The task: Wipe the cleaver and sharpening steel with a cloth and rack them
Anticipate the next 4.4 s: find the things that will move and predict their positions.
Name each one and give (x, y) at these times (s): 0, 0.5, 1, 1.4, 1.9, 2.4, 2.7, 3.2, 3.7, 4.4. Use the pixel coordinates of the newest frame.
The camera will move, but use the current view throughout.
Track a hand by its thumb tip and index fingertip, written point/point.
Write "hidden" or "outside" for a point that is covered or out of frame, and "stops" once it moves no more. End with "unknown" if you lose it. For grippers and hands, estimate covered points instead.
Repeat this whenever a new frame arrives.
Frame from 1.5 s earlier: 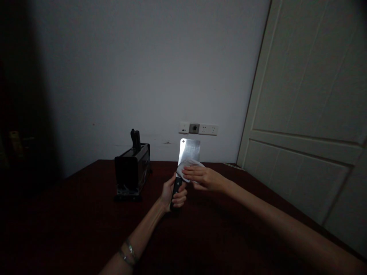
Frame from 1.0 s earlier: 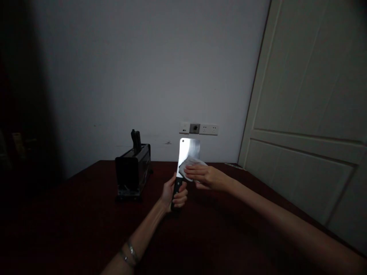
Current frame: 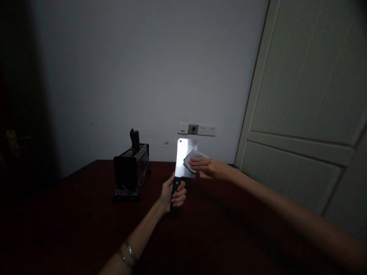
steel cleaver with black handle: (183, 164) (184, 165) (185, 162) (187, 162) (189, 159) (183, 157) (181, 156) stops
white cloth: (194, 160) (194, 159) (187, 166) (186, 166) (188, 163) (182, 163) (177, 164) (173, 163) (172, 165) (175, 163)
left hand: (175, 172)/(177, 190) (177, 173)/(178, 192) (178, 174)/(179, 192) (179, 175)/(180, 193) (187, 194)/(182, 193) (185, 190)/(178, 189) (182, 188)/(177, 187) stops
right hand: (198, 177)/(188, 171) (197, 176)/(187, 169) (191, 183)/(181, 175) (190, 180)/(181, 173) (186, 176)/(182, 176) (183, 174)/(175, 167) (178, 173)/(168, 165) (175, 172)/(165, 160) (172, 173)/(165, 163) (175, 172)/(167, 163)

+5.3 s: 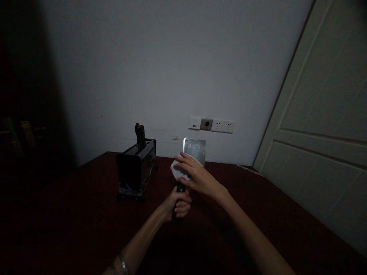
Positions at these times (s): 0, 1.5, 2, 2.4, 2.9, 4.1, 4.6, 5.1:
steel cleaver with black handle: (192, 159) (190, 166) (193, 163) (190, 167) (199, 171) (187, 162) stops
white cloth: (181, 169) (214, 156) (215, 155) (215, 156) (222, 151) (196, 168) (196, 170) (193, 170)
left hand: (190, 201)/(185, 195) (182, 178)/(191, 189) (191, 184)/(191, 191) (199, 189)/(194, 193) (204, 197)/(198, 199) (195, 189)/(193, 190) stops
right hand: (180, 180)/(173, 168) (219, 148)/(216, 149) (220, 147)/(217, 148) (219, 147)/(215, 148) (229, 145)/(226, 144) (197, 179)/(190, 173) (195, 181)/(190, 181) (193, 179)/(190, 177)

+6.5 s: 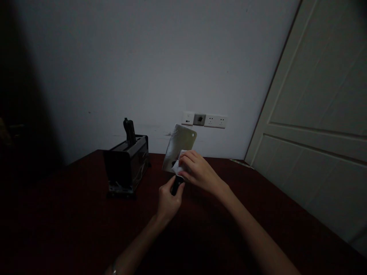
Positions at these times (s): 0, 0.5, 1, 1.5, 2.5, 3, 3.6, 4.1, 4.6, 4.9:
steel cleaver with black handle: (178, 154) (179, 155) (177, 156) (175, 156) (178, 158) (181, 158) (187, 156) (186, 151) (179, 152) (158, 117)
white cloth: (180, 164) (179, 165) (207, 154) (214, 182) (211, 192) stops
left hand: (184, 184)/(183, 179) (184, 184)/(184, 180) (184, 180)/(183, 183) (183, 179)/(181, 186) (186, 168)/(185, 174) (191, 166)/(190, 175) (187, 156)/(193, 177) (200, 169)/(208, 169) (183, 151)/(194, 144) (165, 106)/(167, 92)
right hand: (182, 172)/(178, 167) (178, 172)/(177, 166) (211, 143)/(214, 139) (207, 170)/(203, 168) (191, 200)/(193, 203) (184, 192)/(189, 190) (197, 174)/(201, 179) (198, 167)/(201, 171) (200, 153)/(200, 156) (192, 164)/(191, 166)

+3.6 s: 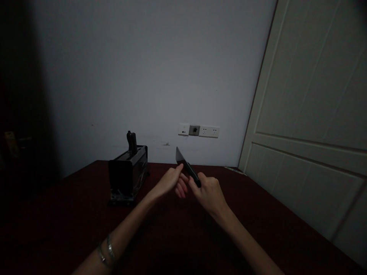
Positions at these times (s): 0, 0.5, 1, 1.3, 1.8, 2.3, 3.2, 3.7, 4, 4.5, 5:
steel cleaver with black handle: (183, 163) (182, 160) (176, 162) (160, 136) (126, 117) (114, 122) (117, 130) stops
left hand: (183, 163)/(189, 182) (194, 174)/(200, 173) (180, 158)/(189, 152) (165, 124)/(166, 113) (125, 76)/(127, 74) (118, 92)/(119, 89) (121, 102)/(124, 99) (124, 105)/(126, 103) stops
right hand: (192, 178)/(195, 183) (193, 172)/(195, 176) (193, 160)/(194, 162) (188, 171)/(188, 172) (168, 198)/(169, 190) (167, 199)/(168, 193) stops

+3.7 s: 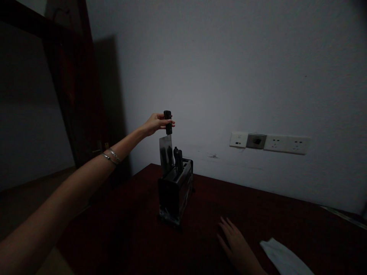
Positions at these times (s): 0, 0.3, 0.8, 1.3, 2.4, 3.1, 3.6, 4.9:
steel cleaver with black handle: (166, 147) (166, 147) (166, 146) (167, 146) (168, 157) (170, 158) (170, 162) (170, 161)
left hand: (172, 121)/(173, 118) (171, 122)/(173, 118) (171, 121)/(173, 118) (172, 121)/(173, 118) (172, 137)/(173, 131) (174, 154)/(174, 147) (173, 160)/(174, 155) unknown

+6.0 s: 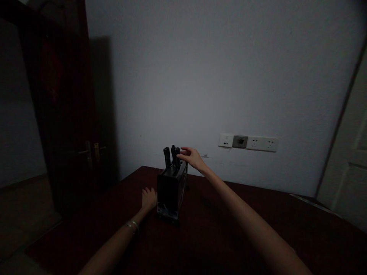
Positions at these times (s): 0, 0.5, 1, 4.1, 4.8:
narrow knife with black handle: (178, 157) (177, 157) (177, 157) (248, 188) (240, 205)
right hand: (177, 156)/(179, 149) (174, 162)/(176, 157) (174, 162)/(175, 157) (249, 179)/(250, 171) (247, 225)/(234, 213)

